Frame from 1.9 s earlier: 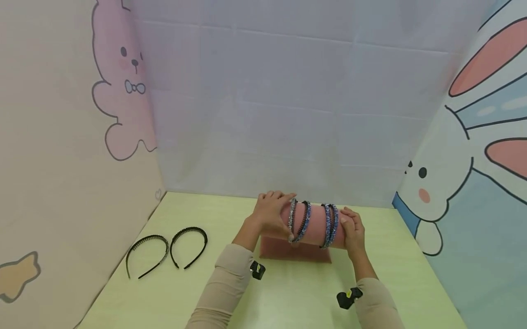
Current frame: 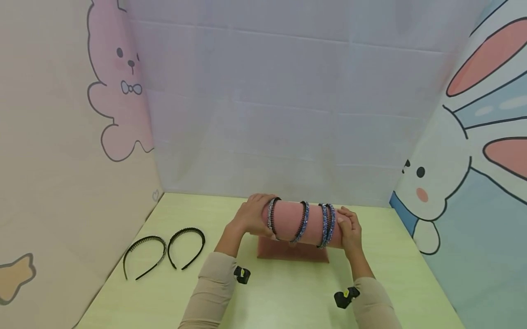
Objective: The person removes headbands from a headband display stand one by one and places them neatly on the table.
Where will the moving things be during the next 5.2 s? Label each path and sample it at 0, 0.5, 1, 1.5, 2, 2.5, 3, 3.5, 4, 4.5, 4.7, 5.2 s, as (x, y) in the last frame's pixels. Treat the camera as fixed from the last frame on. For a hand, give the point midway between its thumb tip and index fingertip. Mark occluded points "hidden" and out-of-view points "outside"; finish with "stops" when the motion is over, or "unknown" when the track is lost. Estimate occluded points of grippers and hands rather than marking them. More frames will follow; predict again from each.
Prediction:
silver rhinestone headband: (272, 217) (268, 215) (264, 215) (260, 215) (256, 214) (255, 213) (250, 213) (245, 214) (243, 225) (234, 239) (235, 242) (223, 250)
left hand: (275, 217) (271, 217) (268, 216) (264, 214) (260, 212) (260, 211) (254, 211) (248, 214) (242, 224) (236, 231) (235, 235) (224, 241)

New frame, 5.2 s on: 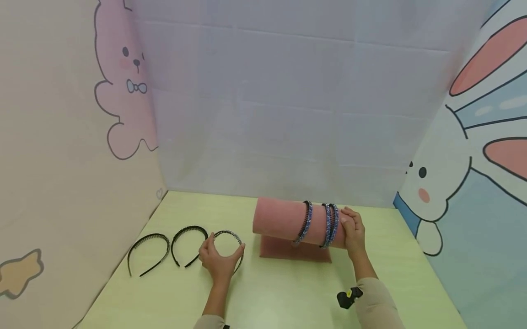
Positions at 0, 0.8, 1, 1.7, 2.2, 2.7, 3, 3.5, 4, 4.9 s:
left hand: (228, 239) (226, 233) (225, 233) (228, 234) (228, 234) (227, 229) (230, 229) (240, 227) (253, 223) (288, 217)

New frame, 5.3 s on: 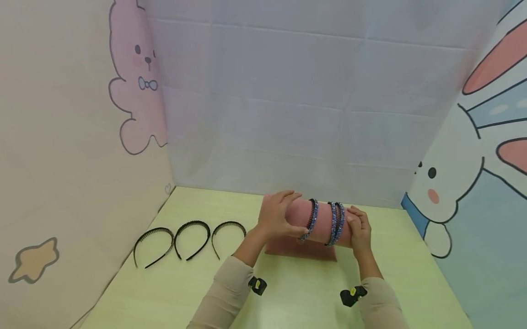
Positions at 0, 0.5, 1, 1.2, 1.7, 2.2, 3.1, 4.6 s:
blue rhinestone headband: (314, 218) (314, 218) (314, 219) (314, 220) (313, 220) (308, 219) (293, 218) (270, 212)
left hand: (302, 212) (312, 211) (313, 214) (313, 216) (312, 219) (308, 219) (296, 217) (273, 212)

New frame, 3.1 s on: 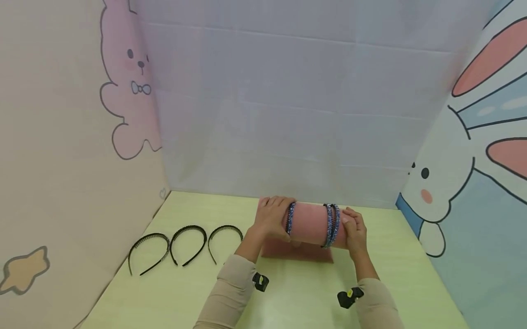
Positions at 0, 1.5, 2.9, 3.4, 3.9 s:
blue rhinestone headband: (290, 220) (267, 215) (251, 221) (250, 236) (244, 254)
left hand: (292, 220) (270, 215) (252, 220) (250, 236) (245, 250)

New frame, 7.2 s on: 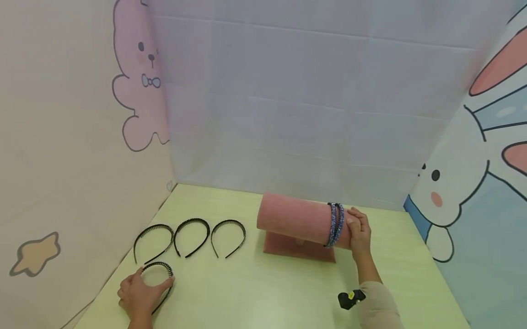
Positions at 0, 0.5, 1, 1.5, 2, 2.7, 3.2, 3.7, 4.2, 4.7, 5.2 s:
blue rhinestone headband: (154, 281) (141, 285) (140, 282) (143, 276) stops
left hand: (155, 275) (143, 278) (143, 272) (147, 265) (146, 265) (143, 260) (159, 254) (174, 249) (184, 243) (197, 239) (216, 231)

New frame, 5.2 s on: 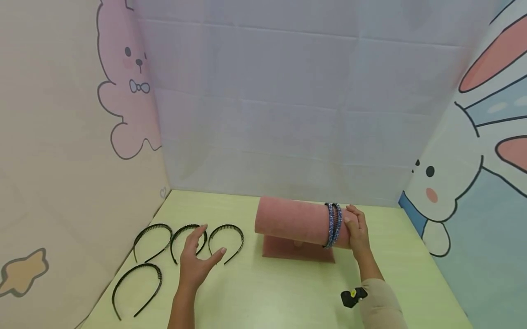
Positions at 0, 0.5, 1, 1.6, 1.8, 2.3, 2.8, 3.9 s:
left hand: (214, 238) (237, 235) (264, 232) (287, 226) (294, 221) (305, 214) (312, 211) (328, 214)

